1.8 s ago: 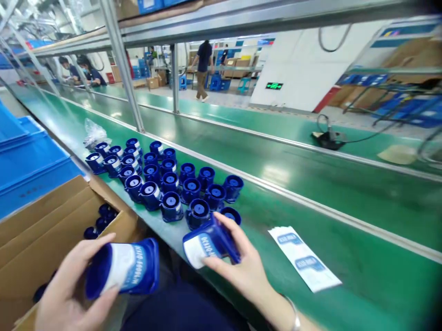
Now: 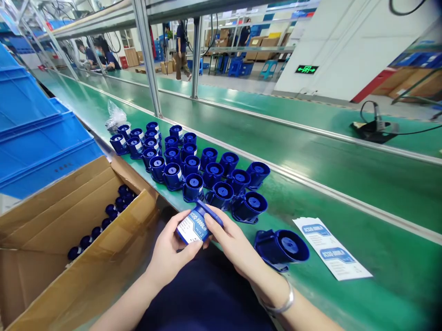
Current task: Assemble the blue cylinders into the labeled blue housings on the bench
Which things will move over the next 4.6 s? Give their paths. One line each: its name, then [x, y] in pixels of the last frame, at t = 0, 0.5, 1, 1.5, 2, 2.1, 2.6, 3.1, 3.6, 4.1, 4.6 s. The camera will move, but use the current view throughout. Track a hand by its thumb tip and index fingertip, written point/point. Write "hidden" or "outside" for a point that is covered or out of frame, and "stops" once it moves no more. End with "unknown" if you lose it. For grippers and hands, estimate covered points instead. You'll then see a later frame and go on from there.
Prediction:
blue housing with label: [198, 226] [197, 227] [196, 237] [197, 234] [196, 233] [196, 233] [195, 233] [196, 233] [193, 232] [186, 233] [179, 238]
left hand: [199, 241]/[192, 213] [200, 238]/[191, 215] [204, 240]/[193, 219] [208, 250]/[191, 216] [207, 252]/[185, 212] [207, 252]/[184, 212] [205, 249]/[188, 215] [206, 249]/[185, 211] [205, 250]/[186, 211] [197, 261]/[180, 211] [175, 234]/[179, 214]
right hand: [205, 216]/[198, 207] [204, 215]/[194, 210] [198, 227]/[189, 214] [202, 229]/[193, 211] [208, 219]/[198, 204] [209, 218]/[198, 204] [202, 224]/[195, 211] [196, 225]/[196, 212] [193, 233]/[196, 206] [193, 224]/[188, 213] [184, 228]/[177, 211]

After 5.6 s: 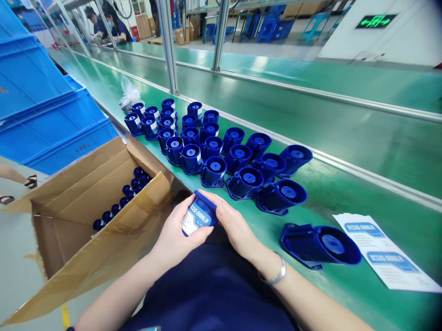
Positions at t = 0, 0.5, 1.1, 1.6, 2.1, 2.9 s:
blue housing with label: [199, 215] [199, 215] [201, 217] [203, 217] [202, 225] [212, 213]
left hand: [209, 226]/[197, 196] [210, 216]/[204, 200] [211, 234]/[200, 200] [210, 232]/[201, 198] [201, 213]/[204, 210] [216, 230]/[200, 199]
right hand: [215, 207]/[200, 192] [212, 207]/[200, 194] [218, 208]/[204, 192] [219, 207]/[205, 191] [217, 215]/[206, 195] [230, 195]/[215, 197]

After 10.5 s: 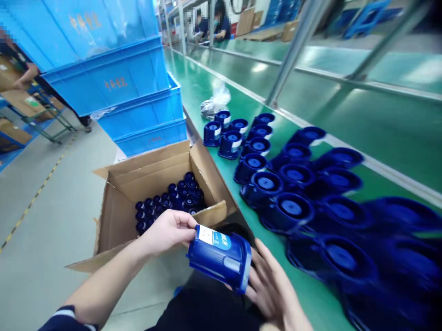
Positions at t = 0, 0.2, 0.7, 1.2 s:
blue housing with label: [219, 257] [246, 287] [247, 285] [253, 285]
left hand: [199, 237]/[197, 236] [222, 264]/[223, 258] [243, 316]/[239, 256] [240, 261]/[247, 258]

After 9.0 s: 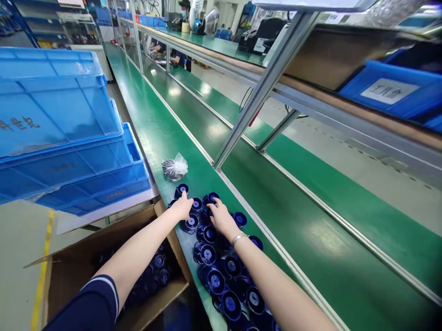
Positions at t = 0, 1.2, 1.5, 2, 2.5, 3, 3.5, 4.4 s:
bunch of labeled blue housings: [185, 208] [133, 223] [109, 231] [106, 262] [122, 242] [129, 239] [133, 247] hidden
right hand: [215, 215]/[209, 205] [233, 240]/[231, 233] [182, 313]/[181, 302] [134, 312]/[138, 298] [140, 304]/[142, 292] [142, 310]/[142, 293] [160, 300]/[165, 287] [246, 295]/[261, 285]

